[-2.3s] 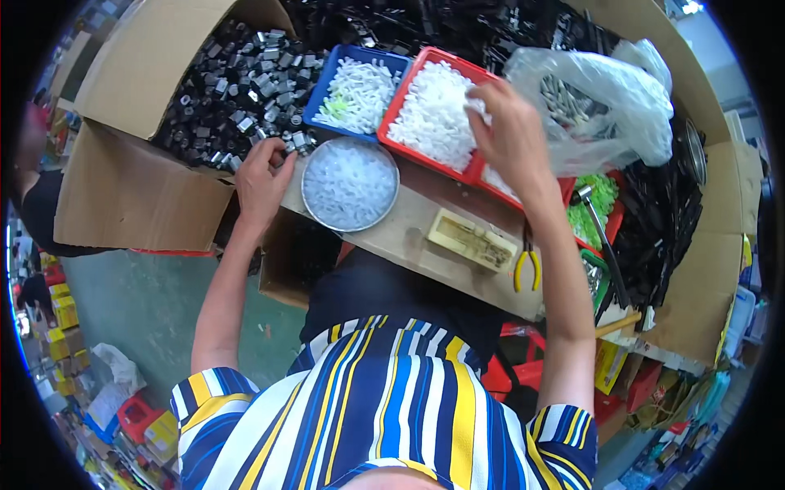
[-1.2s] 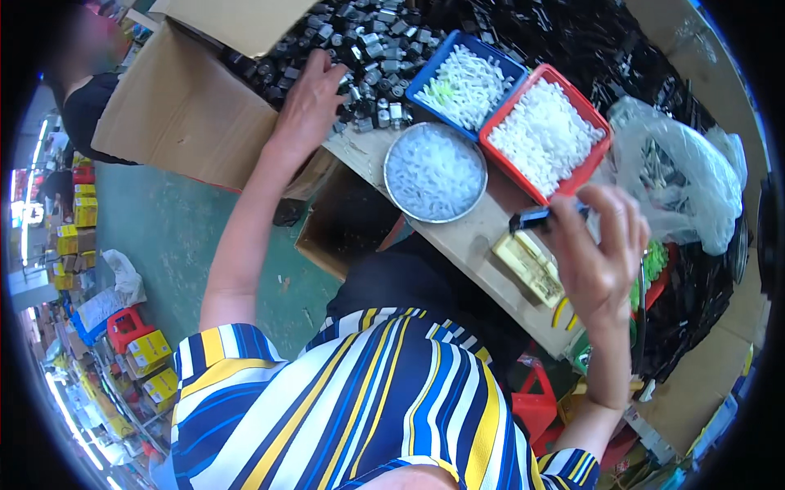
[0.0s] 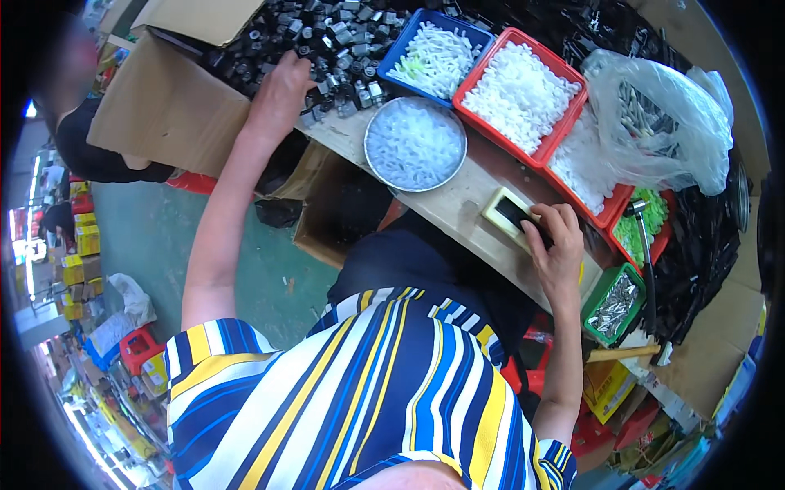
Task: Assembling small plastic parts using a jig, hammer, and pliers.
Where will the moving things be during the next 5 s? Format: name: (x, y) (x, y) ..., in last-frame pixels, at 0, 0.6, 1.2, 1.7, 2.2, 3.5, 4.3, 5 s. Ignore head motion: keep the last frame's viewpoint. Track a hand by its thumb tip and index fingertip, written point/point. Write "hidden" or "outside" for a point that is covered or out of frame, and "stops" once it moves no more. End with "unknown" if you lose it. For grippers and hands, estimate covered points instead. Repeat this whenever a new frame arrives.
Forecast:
small black and silver end cap: hidden (407, 122) (495, 199) (509, 205) stops
small white plastic gear: hidden hidden hidden hidden hidden hidden (551, 133) (559, 238)
small metal pin: hidden hidden hidden hidden hidden hidden (623, 275) (566, 243)
left hand: (307, 78)/(304, 72) (396, 112)/(404, 119) (485, 193)/(489, 195) (490, 197)/(488, 190) (503, 202)/(499, 196) (529, 117)/(528, 110) (552, 140)/(550, 134) (553, 225)/(555, 227)
right hand: (526, 224)/(535, 214) (525, 217)/(531, 216) (505, 221)/(520, 211) (508, 220)/(517, 202) (507, 222)/(515, 205) (616, 296)/(619, 295) (619, 283)/(624, 274) (570, 254)/(576, 247)

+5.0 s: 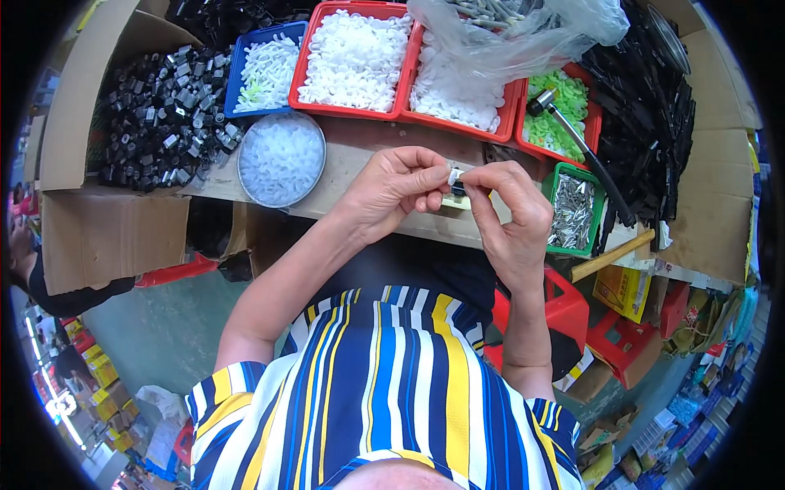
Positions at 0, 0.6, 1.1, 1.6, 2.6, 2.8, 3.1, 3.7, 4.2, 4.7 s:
small white plastic gear: (454, 176) (440, 181) (431, 191) (413, 180) hidden hidden hidden hidden hidden hidden
small metal pin: (460, 179) (444, 186) (435, 193) (416, 182) hidden hidden hidden hidden hidden hidden
small translucent white gear: hidden hidden hidden hidden hidden hidden hidden hidden (501, 139) (496, 154)
small metal pin: hidden hidden hidden hidden hidden hidden hidden (574, 190) (515, 155) (498, 158)
left hand: (439, 166)/(445, 168) (432, 183)/(426, 180) (435, 204)/(438, 180) (403, 202)/(407, 179) (416, 169)/(417, 154) (449, 128)/(452, 118) (486, 121)/(487, 111) (473, 116)/(475, 108) (496, 139)/(495, 133) (490, 158)/(492, 151)
right hand: (471, 187)/(471, 178) (451, 192)/(458, 180) (442, 193)/(445, 187) (425, 180)/(426, 170) (576, 198)/(579, 193) (576, 204)/(580, 198) (575, 201)/(578, 196) (576, 196)/(578, 191) (523, 165)/(527, 156) (499, 169)/(506, 161)

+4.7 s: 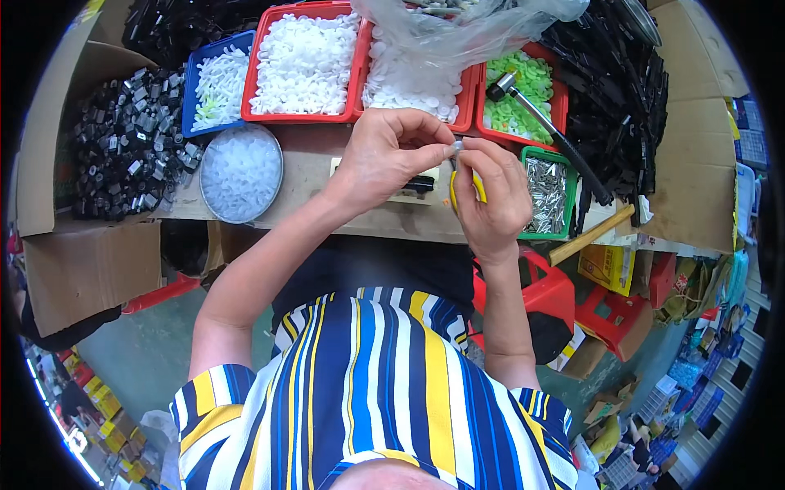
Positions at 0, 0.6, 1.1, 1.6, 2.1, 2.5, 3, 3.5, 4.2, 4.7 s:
small translucent white gear: (456, 146) (427, 167) (382, 183) (377, 177) hidden hidden hidden hidden hidden hidden
small metal pin: (459, 149) (429, 171) (384, 185) (379, 179) hidden hidden hidden hidden hidden hidden
left hand: (449, 150)/(452, 142) (417, 176)/(416, 161) (373, 200)/(364, 180) (367, 204)/(375, 185) (359, 207)/(371, 186) (367, 201)/(369, 188) (391, 188)/(396, 176) (464, 102)/(464, 98) (463, 101)/(457, 100) (477, 108)/(477, 102)
right hand: (461, 161)/(466, 152) (435, 172)/(439, 165) (393, 187)/(397, 178) (391, 186)/(391, 177) (479, 188)/(481, 174) (542, 190)/(544, 181) (539, 185)/(542, 179) (524, 176)/(526, 178) (533, 182)/(537, 180) (542, 189)/(545, 186)

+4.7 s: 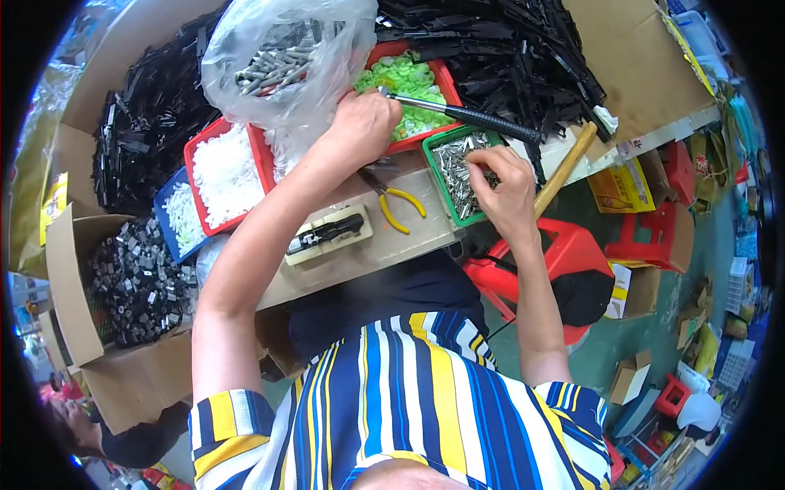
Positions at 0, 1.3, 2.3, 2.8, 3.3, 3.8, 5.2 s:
small green plastic gear: hidden (387, 186) (348, 219) (330, 229) (322, 238) stops
small metal pin: hidden (396, 188) (360, 222) (342, 229) (334, 236) (329, 236) hidden
left hand: (382, 130)/(379, 124) (381, 185)/(394, 183) (359, 232)/(354, 207) (347, 243)/(335, 214) (336, 260)/(329, 243) (332, 258)/(330, 240) (203, 235)/(199, 228)
right hand: (472, 167)/(473, 163) (399, 188)/(401, 177) (367, 219)/(367, 212) (351, 229)/(347, 221) (342, 231)/(340, 226) (340, 238)/(336, 229) (415, 177)/(405, 163)

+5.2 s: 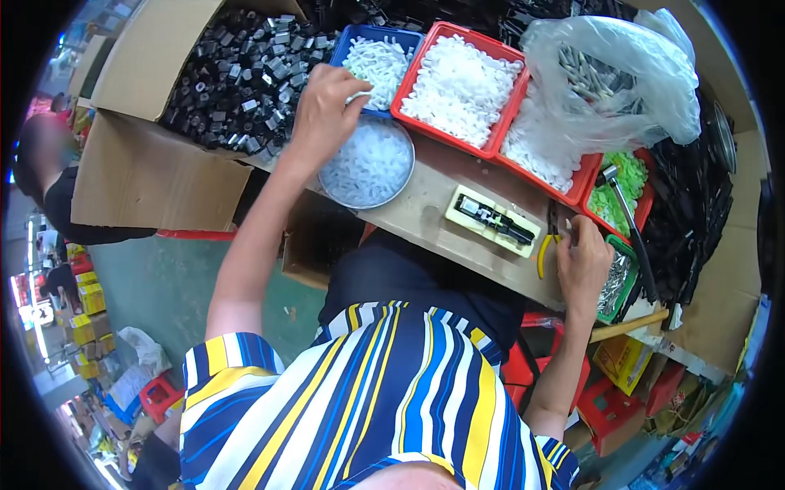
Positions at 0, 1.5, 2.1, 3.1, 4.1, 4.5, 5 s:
slim white plastic lever: (358, 96) (434, 100) (510, 221) (524, 211) (536, 220) (537, 230) (538, 239)
translucent plastic link: hidden hidden hidden (377, 137) (492, 207) (501, 217) (509, 226)
left hand: (370, 103)/(374, 93) (438, 115)/(437, 104) (500, 228)/(504, 211) (371, 146)/(368, 141) (474, 215)/(476, 205) (482, 228)/(487, 219) (496, 228)/(505, 213)
right hand: (569, 238)/(575, 223) (553, 223)/(547, 201) (508, 221)/(514, 212) (519, 224)/(526, 205) (535, 230)/(549, 212) (534, 238)/(545, 225) (537, 247)/(548, 240)

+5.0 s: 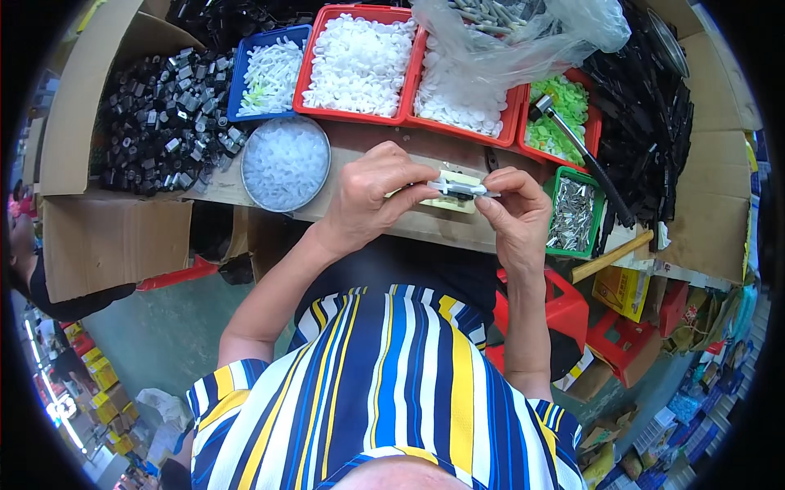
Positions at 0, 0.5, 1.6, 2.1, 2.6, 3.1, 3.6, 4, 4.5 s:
slim white plastic lever: (476, 191) (465, 188) (456, 190) (460, 187) (457, 188) (457, 185) hidden hidden hidden
left hand: (428, 191)/(432, 173) (422, 183)/(423, 166) (426, 187)/(430, 173) (423, 184)/(428, 177) (423, 187)/(429, 177) (424, 184)/(429, 175) (404, 180)/(411, 161) (468, 158)/(477, 140) (513, 182)/(522, 156)
right hand: (478, 200)/(488, 189) (483, 196)/(480, 184) (473, 198)/(471, 187) (463, 206)/(464, 194) (470, 219)/(465, 200) (470, 216)/(463, 199) (581, 225)/(586, 216) (571, 208)/(572, 205) (586, 247)/(602, 238)

